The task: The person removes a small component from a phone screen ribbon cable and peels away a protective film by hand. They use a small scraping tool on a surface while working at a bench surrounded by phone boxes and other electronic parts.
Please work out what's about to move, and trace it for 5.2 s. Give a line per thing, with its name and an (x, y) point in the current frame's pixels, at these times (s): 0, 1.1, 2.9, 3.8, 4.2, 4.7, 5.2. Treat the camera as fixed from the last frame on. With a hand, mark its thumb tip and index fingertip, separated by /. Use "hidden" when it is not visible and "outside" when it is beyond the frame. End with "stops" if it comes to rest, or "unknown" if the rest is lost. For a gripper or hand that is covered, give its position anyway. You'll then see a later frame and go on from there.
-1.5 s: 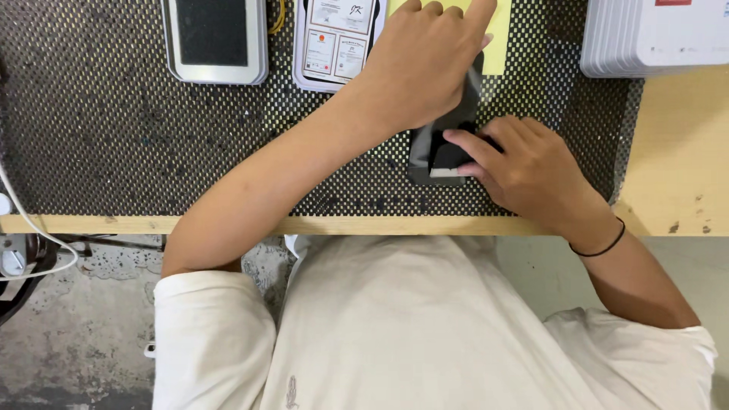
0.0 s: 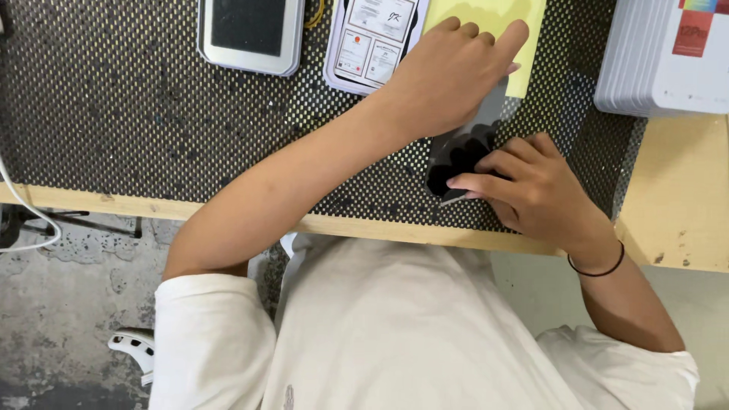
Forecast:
black phone screen assembly: (473, 134) (467, 135) (464, 121) (464, 121) (464, 121) (467, 122) (468, 127)
black scraper with pale felt edge: (458, 188) (429, 181) hidden (475, 152) (472, 178) (482, 191) (543, 117)
left hand: (512, 62)/(500, 49) (515, 63)/(510, 35) unknown
right hand: (482, 178)/(453, 181) (450, 184)/(434, 187) (489, 74)/(457, 71) (465, 138)/(436, 129) (469, 160)/(422, 168) (490, 168)/(434, 185) (536, 111)/(507, 105)

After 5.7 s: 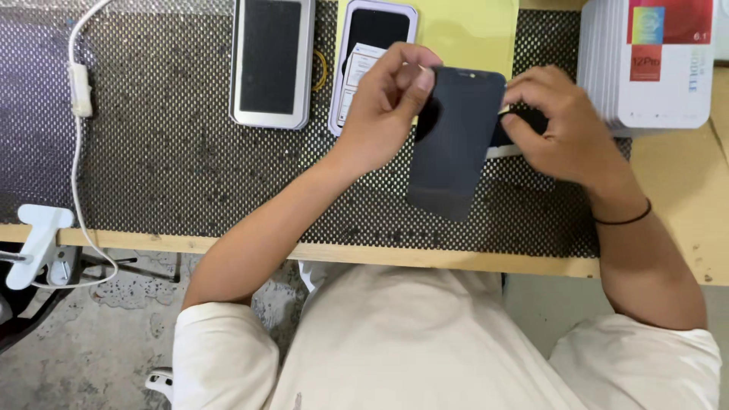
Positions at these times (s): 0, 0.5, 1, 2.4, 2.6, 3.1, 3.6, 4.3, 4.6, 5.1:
black phone screen assembly: (456, 142) (413, 140) (474, 68) (462, 79) (485, 87) (510, 95) (479, 115) (480, 98) (479, 90) (439, 110)
black scraper with pale felt edge: (515, 132) (526, 156) stops
lavender box tray with leaflet: (367, 64) (367, 64) (367, 64) (367, 64) (367, 64) (367, 64) (367, 64) (383, 71) (402, 88) (410, 124)
white barcode sticker: hidden hidden hidden hidden (494, 97) (487, 94) (460, 109) (471, 81) (474, 71) (437, 87)
left hand: (430, 73)/(437, 71) (435, 88)/(446, 62) (447, 99)/(457, 70) (432, 81)/(444, 77) (455, 112)/(464, 90) (465, 127)/(483, 97) (451, 99)/(461, 90) (397, 55)/(394, 45) (396, 81)/(379, 69) (408, 82)/(407, 63)
right hand: (506, 117)/(498, 111) (431, 183)/(426, 156) (470, 131)/(480, 94) (493, 104)/(522, 108) (492, 103)/(497, 79) (493, 88)/(550, 67) (470, 117)/(508, 43) (497, 90)/(502, 41) (503, 77)/(517, 41) (466, 88)/(474, 62)

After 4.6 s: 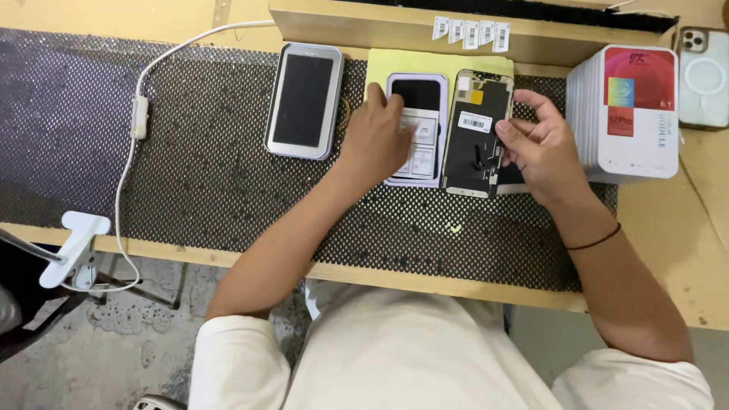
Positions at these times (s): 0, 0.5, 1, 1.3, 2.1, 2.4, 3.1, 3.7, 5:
black phone screen assembly: (478, 133) (445, 147) (434, 152) (434, 152) (434, 152) hidden hidden hidden hidden
lavender box tray with leaflet: (415, 130) (422, 155) (428, 159) (428, 159) (428, 159) (428, 159) (428, 159) hidden hidden
red and white foam-lined box lid: (304, 101) (304, 101) (296, 101) (307, 100) (396, 97) (461, 126) (449, 138) (421, 148) (544, 90)
white barcode sticker: (475, 122) (444, 133) (430, 134) (430, 134) hidden hidden hidden hidden hidden
left hand: (409, 126)/(394, 116) (419, 127)/(419, 112) (370, 83)/(347, 71) (321, 82)/(278, 72) (382, 74)/(371, 65) (452, 141)/(451, 109) (443, 130)/(424, 84) (405, 131)/(396, 101) (460, 143)/(456, 99)
right hand: (500, 128)/(512, 100) (468, 135)/(475, 115) (455, 146)/(456, 139) (454, 158)/(443, 147) (470, 158)/(461, 119) (441, 210)/(449, 148) (458, 167)/(466, 126) (425, 176)/(446, 134) (499, 143)/(579, 66)

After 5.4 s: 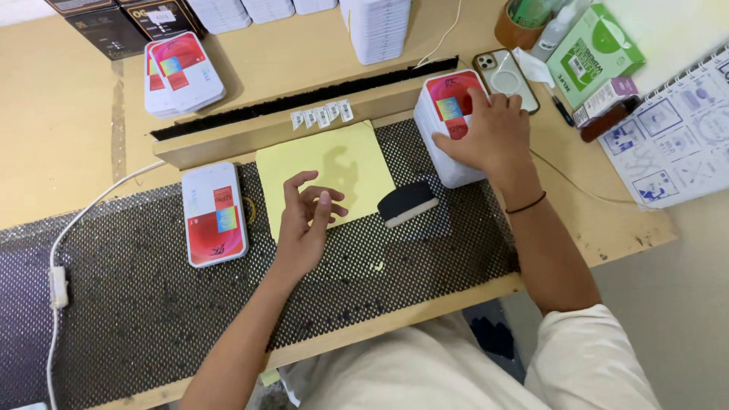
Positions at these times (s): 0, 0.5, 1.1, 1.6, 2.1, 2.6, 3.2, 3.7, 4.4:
red and white foam-lined box lid: (214, 214) (214, 214) (211, 213) (274, 192) (317, 201) (308, 222) (308, 220) (280, 206) (248, 227)
left hand: (324, 196)/(317, 175) (312, 193)/(308, 181) (250, 195)/(191, 190) (303, 217)/(271, 178) (314, 238)/(343, 195) (349, 236)/(307, 200) (367, 256)/(310, 204) (330, 228)/(288, 190) (262, 212)/(243, 211)
right hand: (431, 141)/(473, 94) (399, 158)/(422, 101) (350, 218)/(336, 202) (344, 202)/(335, 166) (358, 202)/(345, 172) (353, 236)/(351, 230) (355, 231)/(356, 224) (349, 229)/(355, 227) (343, 261)/(337, 238)

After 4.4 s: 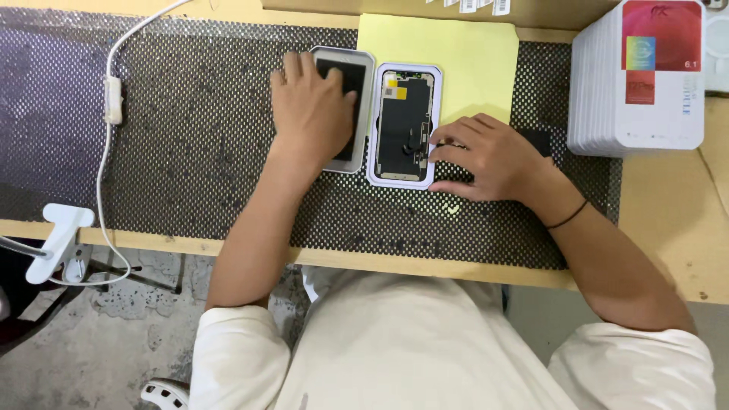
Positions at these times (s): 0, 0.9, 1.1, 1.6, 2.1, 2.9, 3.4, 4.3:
lavender box tray with leaflet: (404, 125) (418, 119) (425, 107) (423, 82) stops
black phone screen assembly: (404, 125) (409, 119) (419, 106) (431, 74) (465, 91) (470, 98) (467, 103) (462, 102)
left hand: (356, 96)/(332, 87) (403, 111)/(382, 127) (412, 93)/(394, 100) (411, 91)/(401, 65) (447, 128)/(458, 93) (453, 158)/(453, 117) (458, 149)/(456, 119) (463, 156)/(448, 100)
right hand: (430, 189)/(433, 161) (431, 180)/(437, 152) (438, 169)/(444, 143) (457, 140)/(457, 105) (498, 141)/(495, 105) (494, 144)/(502, 115) (478, 167)/(504, 146) (502, 154)/(495, 163)

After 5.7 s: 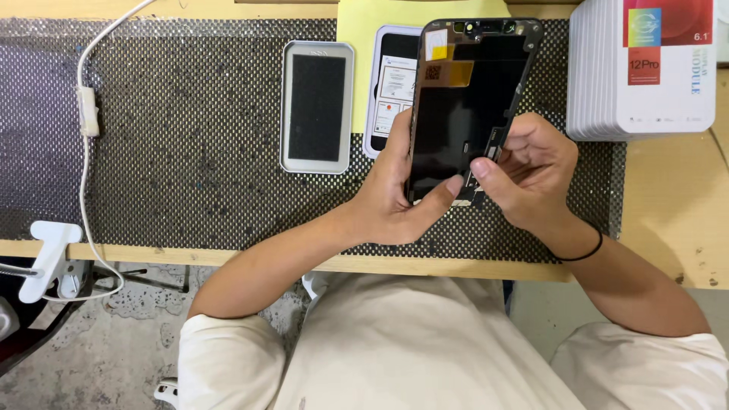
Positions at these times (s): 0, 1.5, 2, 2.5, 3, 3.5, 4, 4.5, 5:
black phone screen assembly: (469, 110) (439, 91) (435, 96) (422, 97) (410, 93) (406, 91) (418, 86) (417, 86) (412, 85)
left hand: (452, 177)/(447, 113) (468, 168)/(424, 103) (454, 169)/(413, 100) (451, 167)/(401, 111) (448, 166)/(397, 112) (461, 167)/(392, 111) (459, 164)/(387, 77) (456, 166)/(381, 82) (453, 156)/(374, 76)
right hand: (485, 161)/(493, 138) (485, 176)/(499, 135) (463, 185)/(489, 137) (452, 200)/(482, 173) (480, 165)/(486, 165) (471, 165)/(476, 174) (469, 166)/(482, 160) (474, 165)/(487, 157) (463, 171)/(478, 159)

